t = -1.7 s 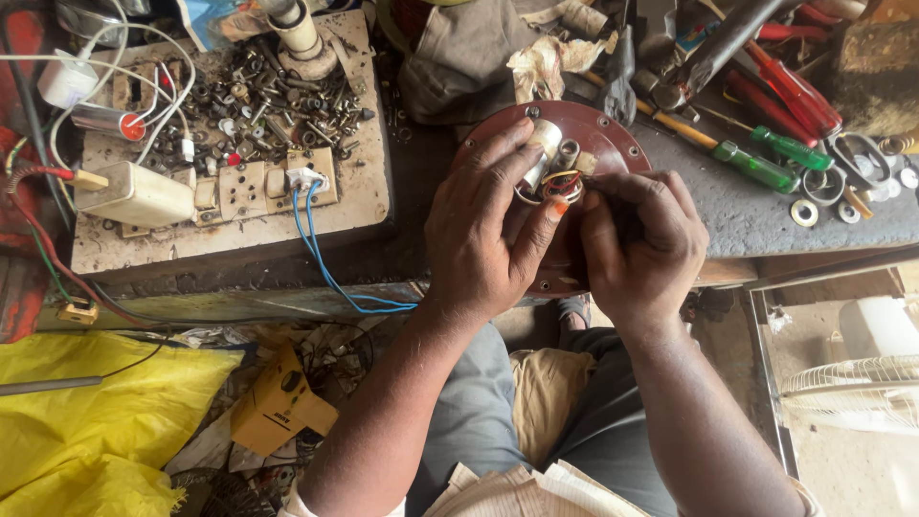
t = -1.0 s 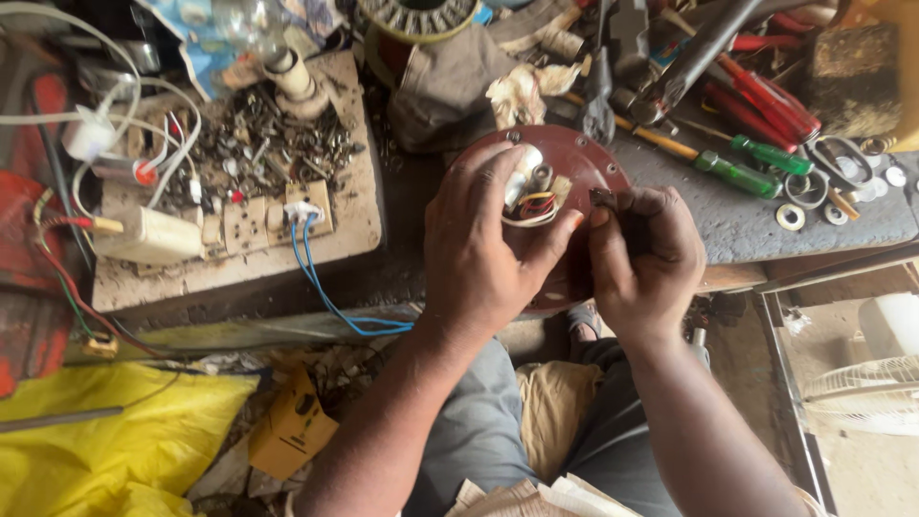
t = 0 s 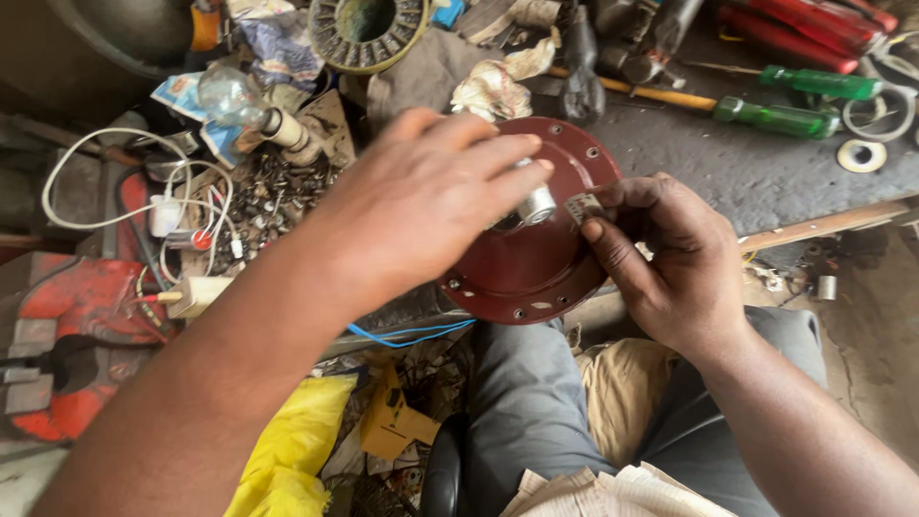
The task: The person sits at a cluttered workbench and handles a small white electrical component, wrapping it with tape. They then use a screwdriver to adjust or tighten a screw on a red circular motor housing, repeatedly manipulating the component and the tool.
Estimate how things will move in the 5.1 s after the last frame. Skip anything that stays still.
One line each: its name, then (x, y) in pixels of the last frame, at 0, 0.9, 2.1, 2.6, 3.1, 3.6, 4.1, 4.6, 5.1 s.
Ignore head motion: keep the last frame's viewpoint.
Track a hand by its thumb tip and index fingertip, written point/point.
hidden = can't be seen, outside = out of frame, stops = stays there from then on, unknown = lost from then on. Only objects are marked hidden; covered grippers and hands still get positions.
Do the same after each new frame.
red circular motor housing: (527, 221) (532, 218) (479, 239) (487, 253) (487, 243) (479, 246) (478, 235) stops
white cylindrical capacitor with wires: (531, 198) (544, 197) (495, 190) (502, 204) (501, 192) (494, 195) (497, 186) stops
double-edge razor blade: (586, 208) (592, 217) (672, 169) stops
red-handled screwdriver: (762, 19) (762, 19) (762, 19) (776, 11) (670, 335) (577, 331) (564, 310) (580, 293) (583, 303)
left hand: (477, 192)/(542, 153) (503, 192)/(550, 164) (496, 226)/(458, 182) (494, 234)/(469, 188) (501, 221)/(474, 182) (497, 223)/(470, 186) (501, 216)/(470, 175) stops
right hand: (591, 227)/(601, 206) (596, 237)/(600, 216) (716, 129)/(739, 99) (824, 44)/(848, 13) (723, 366)/(748, 340) (632, 360)/(625, 340) (632, 345)/(612, 316) (633, 329)/(631, 289) (634, 337)/(629, 295)

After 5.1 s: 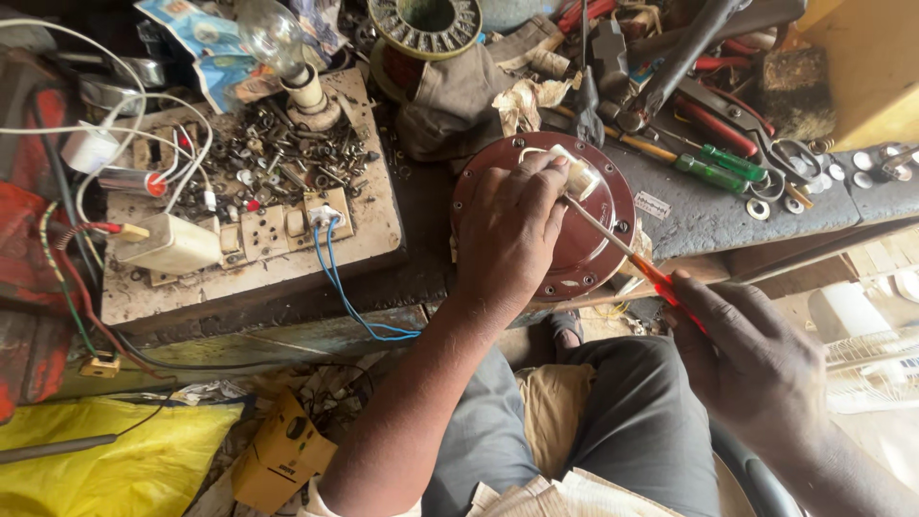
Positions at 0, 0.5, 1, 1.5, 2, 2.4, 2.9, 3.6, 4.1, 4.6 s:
red circular motor housing: (544, 217) (550, 224) (548, 224) (555, 217) (552, 218) (550, 218) (567, 211) (562, 209) (562, 209) (553, 214)
white cylindrical capacitor with wires: (576, 174) (573, 179) (582, 185) (598, 181) (596, 182) (592, 178) (606, 162) (609, 167) (607, 170) (598, 175)
red-handled screwdriver: (653, 276) (650, 273) (666, 263) (669, 262) (663, 256) (667, 250) (681, 249) (676, 242) (665, 266) (662, 244)
left hand: (563, 205)/(565, 164) (585, 161)/(572, 127) (596, 143)/(570, 175) (610, 144)/(588, 171) (602, 146)/(585, 171) (611, 137)/(584, 166) (596, 141)/(600, 135) (622, 127)/(606, 160) (612, 133)/(595, 161) (603, 140)/(586, 173)
right hand: (671, 314)/(678, 276) (666, 310)/(675, 275) (693, 295)/(655, 260) (700, 318)/(666, 268) (689, 286)/(670, 251) (687, 302)/(669, 254) (703, 295)/(666, 250) (689, 289)/(663, 251) (665, 285)/(693, 316) (690, 293)/(661, 245)

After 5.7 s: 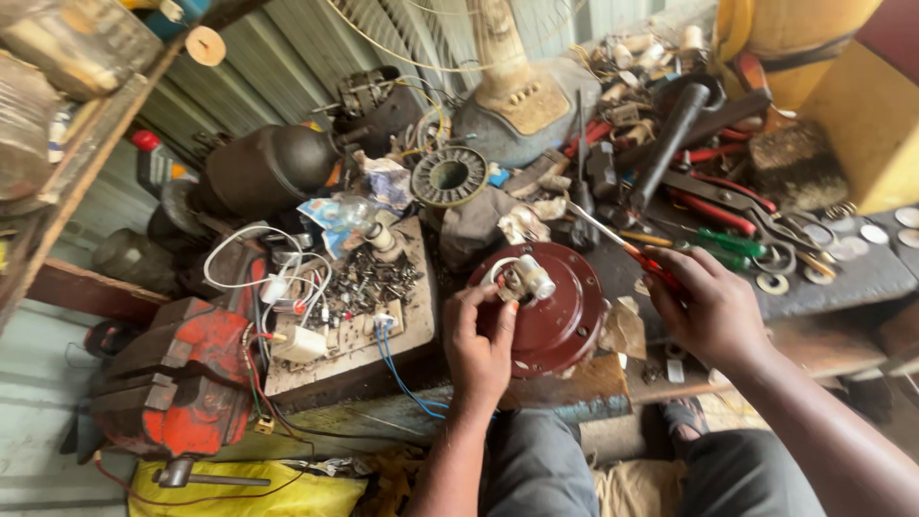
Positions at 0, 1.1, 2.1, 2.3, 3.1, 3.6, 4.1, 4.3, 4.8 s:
white cylindrical capacitor with wires: (533, 277) (535, 272) (536, 276) (536, 280) (523, 287) (516, 272) (532, 287) (543, 287) (509, 302)
red-handled screwdriver: (646, 263) (644, 237) (644, 242) (643, 241) (638, 244) (638, 236) (658, 274) (680, 262) (663, 248)
left hand: (512, 304)/(495, 289) (515, 302)/(500, 289) (514, 305)/(499, 292) (512, 307)/(497, 294) (504, 309)/(486, 297) (499, 298)/(482, 284) (521, 316)/(503, 307) (521, 320)/(507, 308) (495, 327)/(479, 316)
right hand: (658, 285)/(660, 256) (651, 256)/(658, 236) (656, 263)/(660, 237) (657, 265)/(662, 240) (653, 264)/(660, 246) (655, 257)/(664, 241) (681, 298)/(684, 278) (695, 284)/(705, 271) (676, 273)/(689, 261)

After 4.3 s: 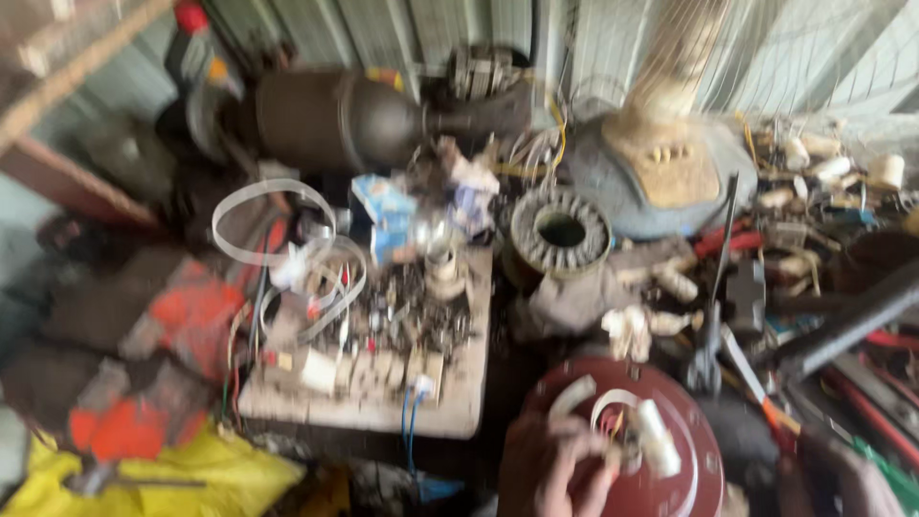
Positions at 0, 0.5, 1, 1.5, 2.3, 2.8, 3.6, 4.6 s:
red circular motor housing: (620, 448) (620, 448) (620, 448) (620, 448) (616, 450) (618, 454) (611, 449) (591, 448)
white cylindrical capacitor with wires: (655, 438) (625, 468) (627, 467) (647, 455) (661, 445) (658, 447) (653, 434) (631, 426)
red-handled screwdriver: (775, 416) (778, 398) (787, 416) outside outside outside outside outside
left hand: (605, 464)/(595, 445) (585, 483)/(570, 463) (584, 481)/(578, 457) (633, 486)/(603, 425) (657, 469)/(658, 421) (657, 470)/(661, 415) (653, 457)/(650, 405) (631, 450)/(630, 379)
right hand: (786, 451)/(805, 443) (782, 441)/(807, 436) (791, 472)/(826, 447) outside outside outside outside outside

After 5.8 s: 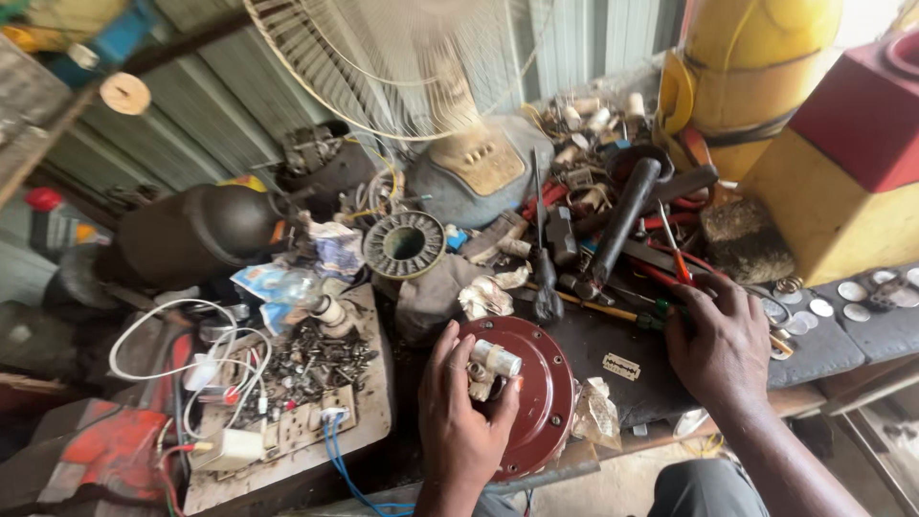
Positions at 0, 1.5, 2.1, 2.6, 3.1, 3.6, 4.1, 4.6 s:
red circular motor housing: (497, 398) (516, 400) stops
white cylindrical capacitor with wires: (497, 359) (513, 378) (505, 370) (504, 374) (514, 386) (527, 388) (505, 386) (484, 332)
red-handled screwdriver: (681, 266) (673, 296) stops
left hand: (513, 383)/(464, 337) (508, 416)/(479, 350) (499, 404)/(466, 347) (477, 386)/(461, 357) (492, 374)/(491, 376) (507, 374)/(495, 376) (526, 382)/(501, 382) (494, 382)/(491, 375)
right hand: (676, 313)/(681, 285) (670, 356)/(691, 330) (669, 345)/(692, 326) (675, 334)/(695, 316) (671, 329)/(697, 317) (685, 320)/(692, 302) (681, 322)/(685, 300) (683, 331)/(708, 323)

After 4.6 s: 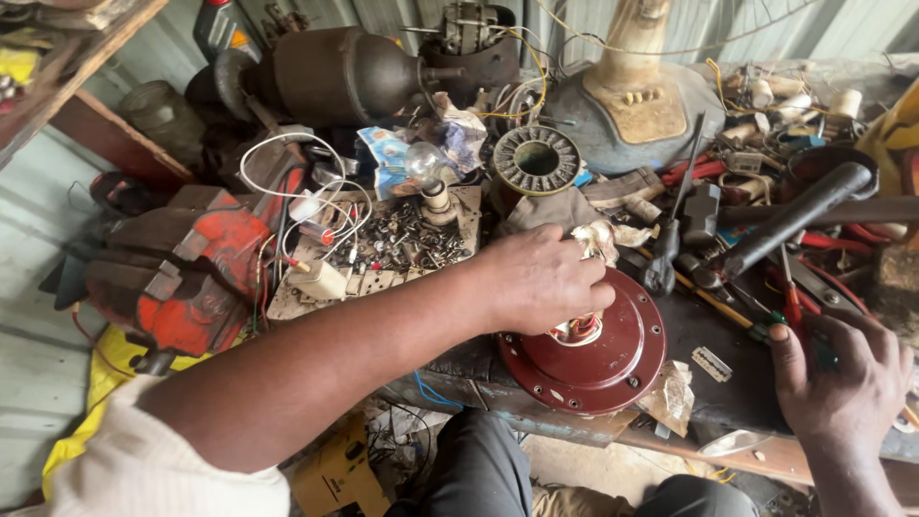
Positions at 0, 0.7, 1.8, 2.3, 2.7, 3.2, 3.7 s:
white cylindrical capacitor with wires: (589, 256) (589, 329) (564, 326) (576, 328) (601, 312) (574, 313) (587, 323)
left hand: (581, 304)/(579, 297) (595, 315)/(571, 305) (584, 305)/(581, 297) (592, 313)/(577, 298) (607, 300)/(572, 302) (575, 295)/(580, 287) (603, 298)/(562, 294)

